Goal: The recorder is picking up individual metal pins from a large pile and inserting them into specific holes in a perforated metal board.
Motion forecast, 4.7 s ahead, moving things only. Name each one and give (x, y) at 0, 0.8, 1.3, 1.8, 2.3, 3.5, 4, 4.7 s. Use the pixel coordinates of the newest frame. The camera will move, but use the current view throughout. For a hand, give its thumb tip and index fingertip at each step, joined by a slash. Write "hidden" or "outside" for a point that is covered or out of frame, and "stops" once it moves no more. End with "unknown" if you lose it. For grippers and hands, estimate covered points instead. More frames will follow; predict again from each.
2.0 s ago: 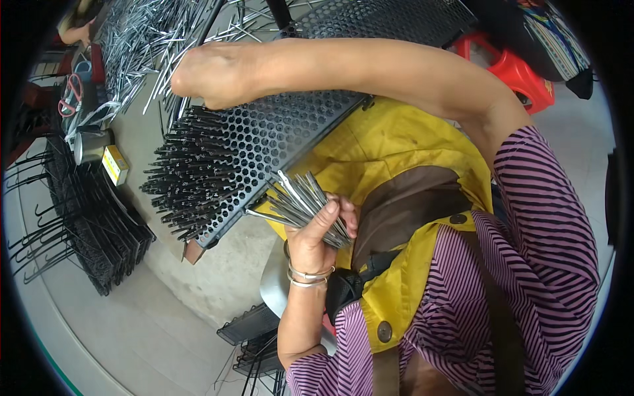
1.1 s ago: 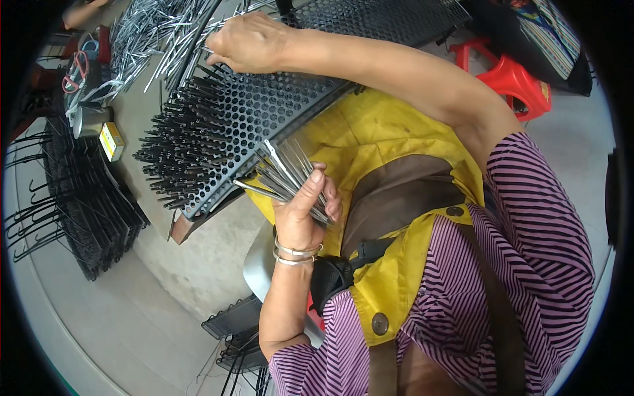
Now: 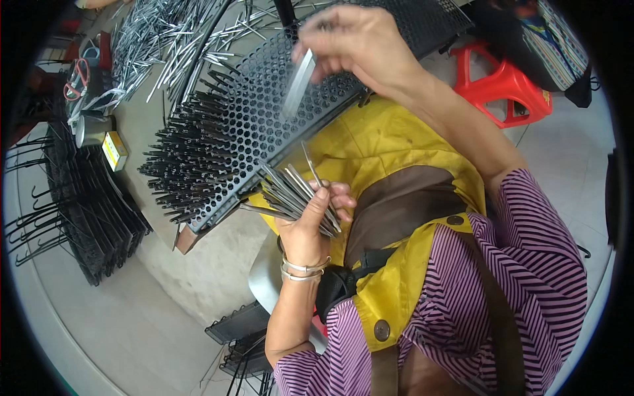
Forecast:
small bunch of metal pins: (300, 79) (265, 24) (260, 27) (256, 37) hidden hidden hidden hidden
right hand: (308, 39)/(299, 39) (262, 7)/(260, 5) (254, 15)/(250, 11) (251, 24)/(247, 22) (216, 54)/(233, 53) (253, 58)/(269, 47) (307, 192)/(312, 192) (266, 27)/(262, 30)

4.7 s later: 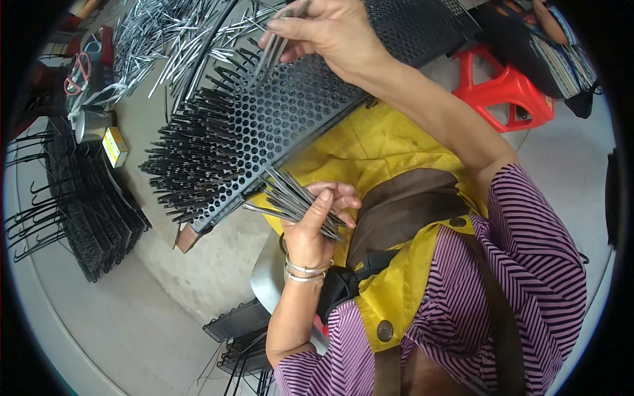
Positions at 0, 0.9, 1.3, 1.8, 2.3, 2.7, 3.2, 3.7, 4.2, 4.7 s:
small bunch of metal pins: (276, 42) (233, 59) (214, 52) hidden hidden hidden hidden hidden hidden hidden
right hand: (275, 25)/(271, 28) (217, 62)/(226, 53) (227, 60)/(229, 62) (206, 65)/(202, 62) (193, 63)/(185, 59) (199, 61)/(192, 60) (189, 70)/(176, 67) (180, 66)/(170, 60) (197, 71)/(183, 72) (236, 56)/(230, 55)

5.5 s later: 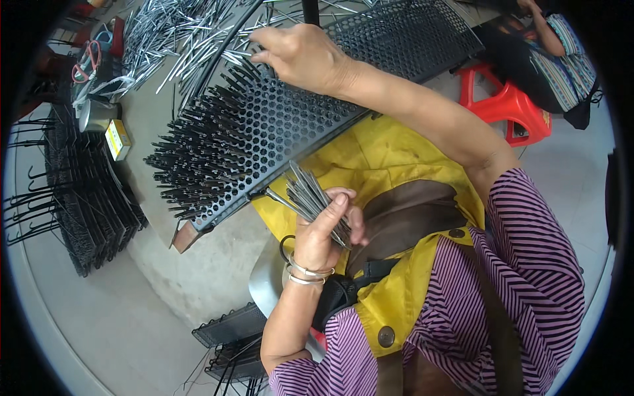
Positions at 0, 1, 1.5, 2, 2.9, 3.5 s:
metal pin: hidden (334, 184) (294, 47) (263, 52) hidden hidden
right hand: (254, 55)/(259, 44) (321, 172)/(319, 171) (303, 16)/(299, 18) (252, 33)/(256, 30) (304, 191)/(307, 186) (321, 163)/(319, 159)

